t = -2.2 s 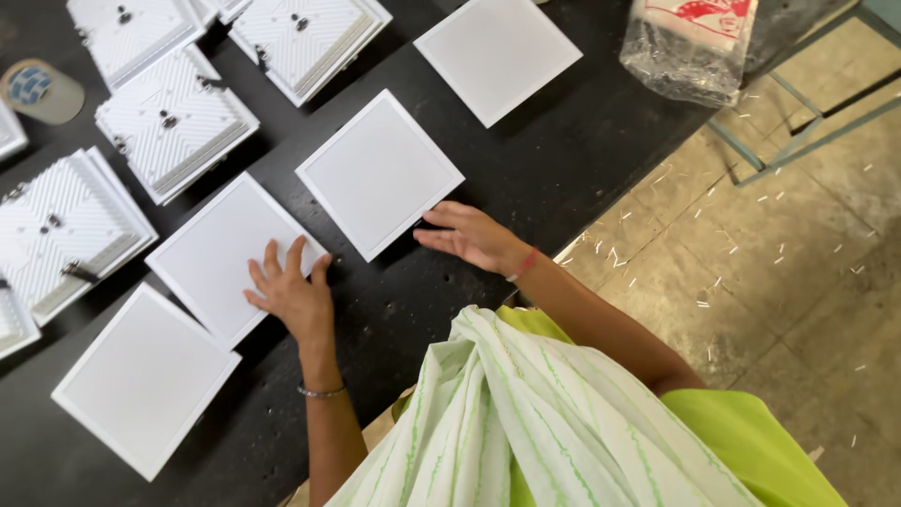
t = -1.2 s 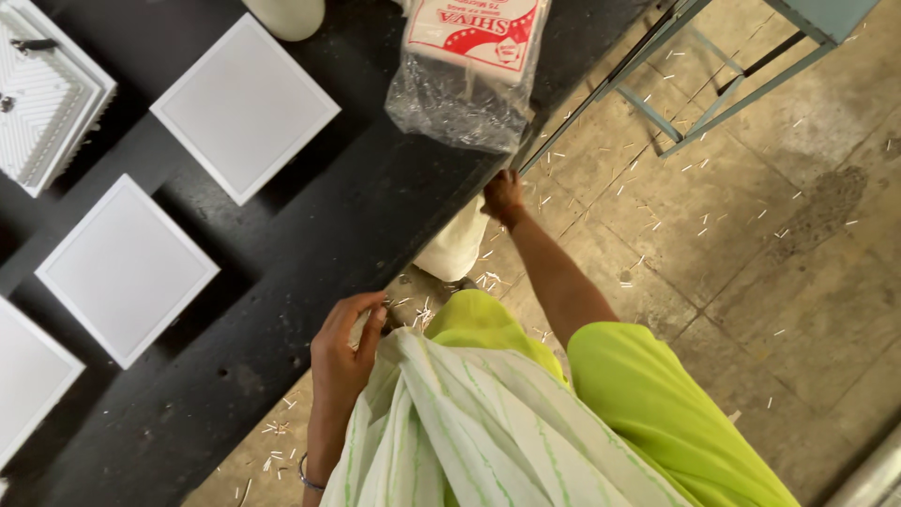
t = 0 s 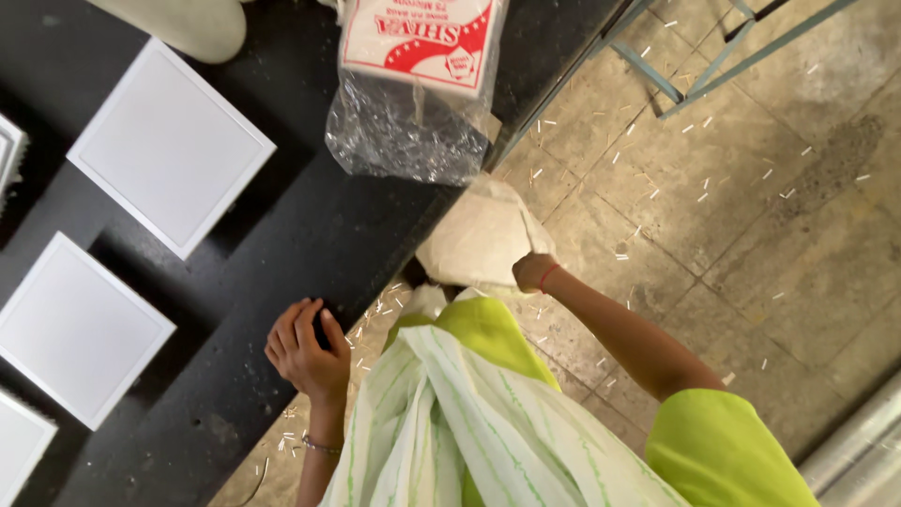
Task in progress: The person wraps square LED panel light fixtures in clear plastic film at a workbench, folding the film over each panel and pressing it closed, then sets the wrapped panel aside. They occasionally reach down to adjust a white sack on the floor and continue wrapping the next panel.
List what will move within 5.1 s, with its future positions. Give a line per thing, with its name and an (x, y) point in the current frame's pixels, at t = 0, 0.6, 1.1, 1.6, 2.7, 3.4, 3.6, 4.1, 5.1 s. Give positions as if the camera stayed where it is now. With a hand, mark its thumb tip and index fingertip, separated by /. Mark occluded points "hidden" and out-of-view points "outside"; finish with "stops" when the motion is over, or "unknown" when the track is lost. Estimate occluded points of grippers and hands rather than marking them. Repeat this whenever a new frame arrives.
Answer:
white sack with orange print: (481, 237) (510, 279) (516, 318) (598, 414) (484, 244) (488, 268) (486, 260) (443, 276) (443, 276)
clear plastic bag: hidden hidden hidden hidden hidden hidden hidden (370, 230) (94, 344)
left hand: (323, 309)/(319, 303) (493, 302)/(502, 292) (503, 292)/(533, 284) (485, 402)/(534, 381) (450, 276)/(466, 253) (466, 229)/(462, 224) (461, 254)/(456, 244) (255, 297)/(275, 296) (48, 409)/(78, 399)
right hand: (525, 281)/(523, 279) (517, 350)/(532, 320) (522, 357)/(542, 317) (492, 272)/(511, 245) (485, 231)/(478, 216) (477, 277)/(483, 225) (476, 275)/(483, 230) (500, 236)/(505, 209) (85, 261)/(108, 266)

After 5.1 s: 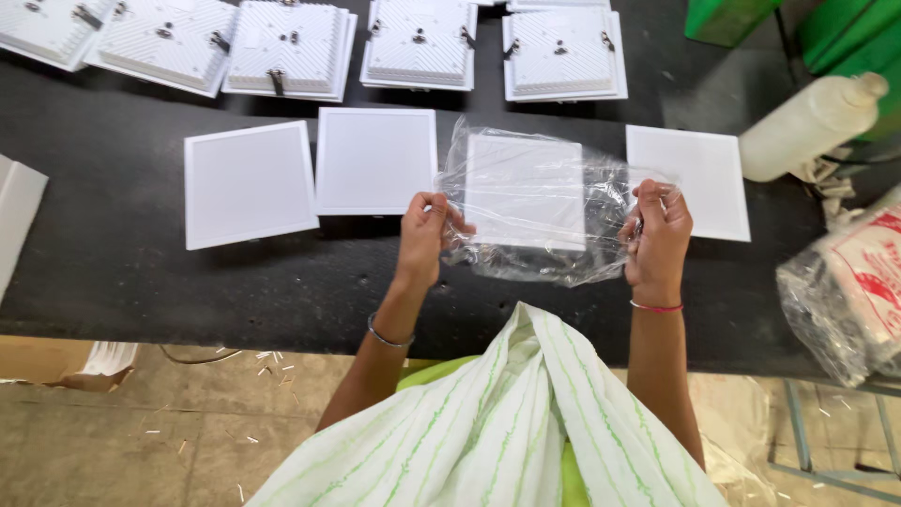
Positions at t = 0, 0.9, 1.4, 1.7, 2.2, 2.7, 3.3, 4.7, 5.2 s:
white square LED panel: (525, 192) (525, 192) (525, 192) (525, 192) (525, 192) (521, 187) (620, 255) (569, 285) (573, 287)
clear plastic bag: (542, 204) (457, 303) (452, 303) (433, 301) (400, 296) (397, 303) (443, 284) (440, 280) (491, 274)
left hand: (440, 195)/(446, 207) (384, 313)/(349, 292) (356, 263)/(336, 273) (356, 253)/(336, 260) (461, 300)/(460, 257) (444, 278)/(441, 265) (497, 256)/(502, 224) (518, 264)/(520, 227) (589, 290)/(610, 245)
right hand: (650, 180)/(642, 192) (492, 366)/(473, 275) (489, 375)/(464, 286) (487, 360)/(476, 271) (491, 308)/(475, 296) (502, 232)/(496, 200) (694, 220)/(679, 221) (627, 284)/(614, 283) (638, 295)/(625, 295)

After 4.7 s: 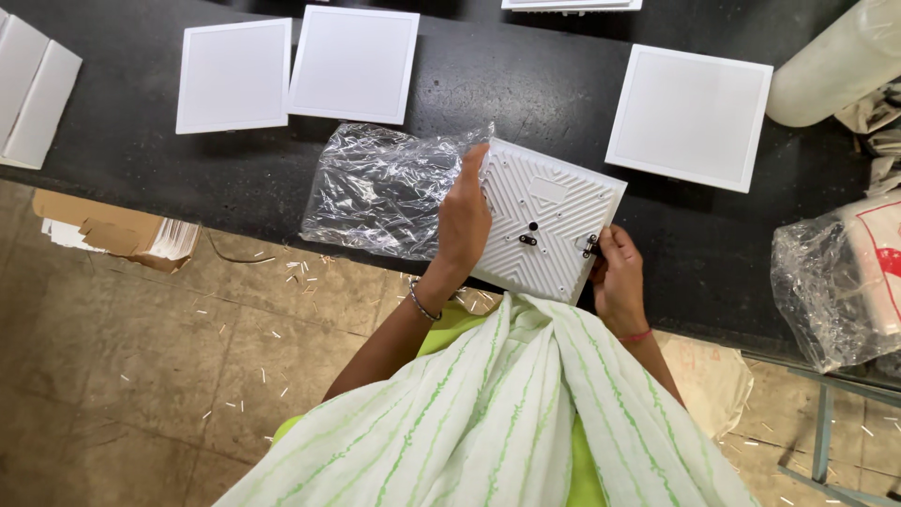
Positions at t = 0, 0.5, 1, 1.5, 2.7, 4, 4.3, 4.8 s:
white square LED panel: (542, 221) (545, 222) (519, 173) (501, 160) (474, 197) (476, 214) stops
clear plastic bag: (394, 190) (446, 191) (528, 184) (520, 181) (489, 191) (488, 210) (488, 210) (487, 218)
left hand: (480, 187)/(482, 145) (549, 223)/(573, 175) (583, 278)/(619, 225) (484, 222)/(515, 191) (480, 124)/(471, 110) (492, 168)/(492, 159) (455, 172)/(495, 180) (555, 206)/(580, 178)
right hand: (607, 229)/(594, 227) (614, 242)/(601, 239) (581, 228)/(579, 216) (568, 187)/(562, 170) (509, 171)/(498, 164) (515, 162)/(501, 178) (512, 168)/(498, 179) (535, 180)/(524, 174)

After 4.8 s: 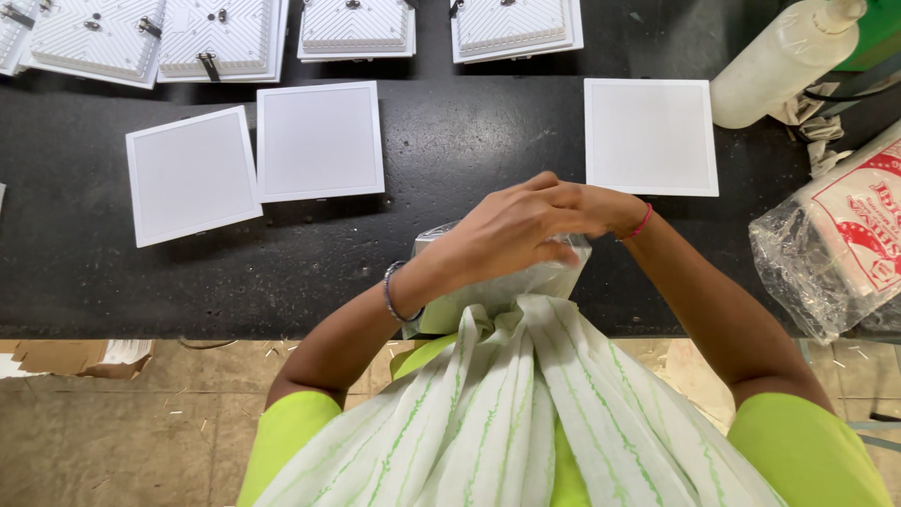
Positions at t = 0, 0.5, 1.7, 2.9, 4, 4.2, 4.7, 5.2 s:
white square LED panel: (500, 279) (493, 278) (497, 286) (661, 163) (681, 140) stops
white square LED panel: (650, 137) (650, 137) (650, 137) (470, 154) (480, 159) stops
white sack with orange print: (697, 383) (697, 383) (697, 383) (697, 383) (716, 381) (716, 407) (650, 388) (644, 385)
clear plastic bag: (497, 273) (491, 274) (493, 281) (663, 161) (682, 141) stops
left hand: (572, 256)/(589, 226) (498, 236)/(500, 232) (466, 183)/(468, 193) (435, 215)/(427, 207) (635, 402)/(649, 387) (653, 413)/(684, 401) (574, 394)/(567, 389) (564, 399)/(557, 394)
right hand: (530, 224)/(515, 218) (498, 221)/(482, 227) (501, 272)/(508, 245) (694, 199)/(687, 192) (637, 391)/(669, 373) (623, 412)/(620, 428) (639, 391)/(647, 358) (625, 369)/(627, 354)

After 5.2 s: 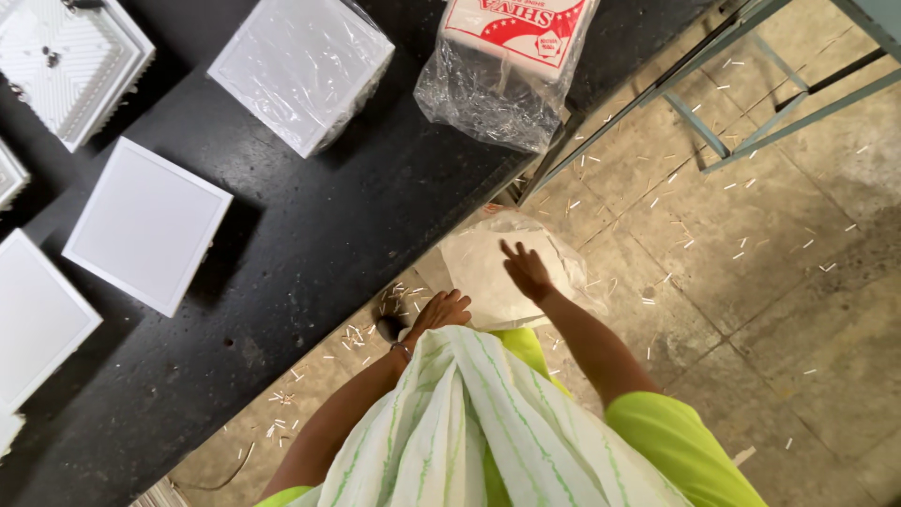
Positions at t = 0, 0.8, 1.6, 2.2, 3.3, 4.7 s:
white sack with orange print: (504, 270) (522, 269) (523, 238) stops
clear plastic bag: hidden hidden (579, 215) (454, 217) (140, 283) (156, 356)
left hand: (465, 326)/(457, 327) (473, 332)/(468, 328) (547, 270)/(526, 195) (340, 117)/(361, 146) outside (161, 319)/(133, 297)
right hand: (502, 259)/(497, 245) (550, 276)/(551, 277) (588, 257)/(578, 256) (479, 163)/(457, 170) (86, 304)/(1, 300) (204, 355)/(203, 341)

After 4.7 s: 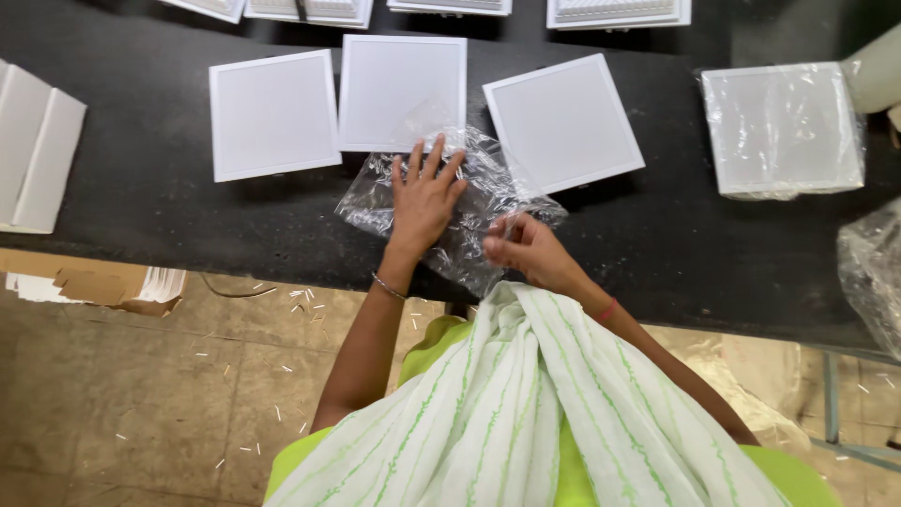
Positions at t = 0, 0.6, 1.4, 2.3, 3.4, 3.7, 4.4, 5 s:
white square LED panel: (563, 125) (564, 127) (699, 212) (650, 233) (630, 237) (613, 194) (609, 164) (593, 248)
clear plastic bag: (443, 204) (448, 200) (483, 179) (528, 194) (557, 203) (645, 200) (615, 175) (604, 223)
left hand: (465, 182)/(462, 150) (518, 250)/(507, 196) (552, 177)/(551, 137) (563, 250)/(582, 213) (678, 231)/(676, 226) (734, 291)/(746, 274) (608, 210)/(627, 173) (562, 191)/(557, 194)
right hand: (491, 241)/(491, 229) (562, 192)/(555, 154) (800, 188)/(771, 185) (728, 238)/(710, 229) (706, 250)/(690, 251) (674, 221)/(660, 223) (667, 193)/(646, 186) (626, 185)/(600, 186)

